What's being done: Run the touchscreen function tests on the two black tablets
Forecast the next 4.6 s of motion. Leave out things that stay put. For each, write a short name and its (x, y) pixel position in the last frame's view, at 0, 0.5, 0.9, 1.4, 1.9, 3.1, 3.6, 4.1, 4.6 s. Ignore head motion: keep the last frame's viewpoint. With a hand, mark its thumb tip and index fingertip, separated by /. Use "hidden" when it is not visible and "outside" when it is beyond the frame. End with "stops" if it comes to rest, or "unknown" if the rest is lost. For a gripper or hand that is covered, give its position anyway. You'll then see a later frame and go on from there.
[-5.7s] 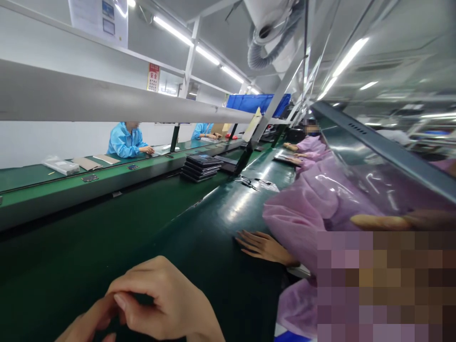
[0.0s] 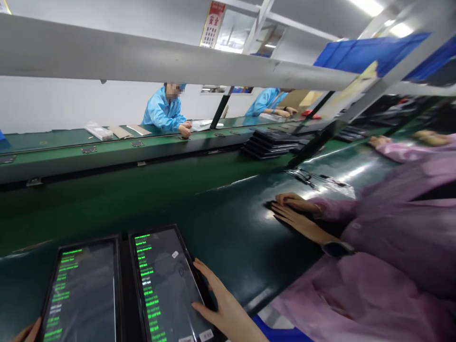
black tablet: (170, 288) (170, 298) stops
right hand: (200, 301)/(194, 264) (190, 294)/(184, 300) (182, 287)/(175, 287) (200, 297)/(197, 298) (186, 309)/(181, 314) (191, 308)/(187, 311) (191, 308)/(186, 309) (189, 311)/(183, 314) (190, 312)/(183, 313)

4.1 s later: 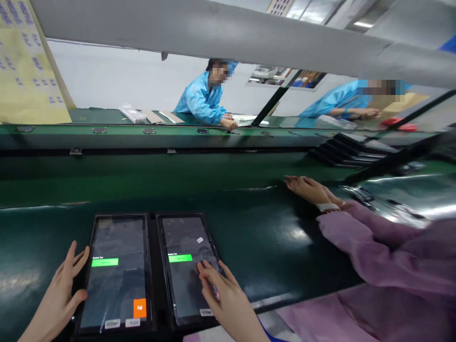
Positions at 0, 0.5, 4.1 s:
right hand: (206, 281)/(199, 282) (208, 282)/(199, 281) (229, 269)/(217, 258)

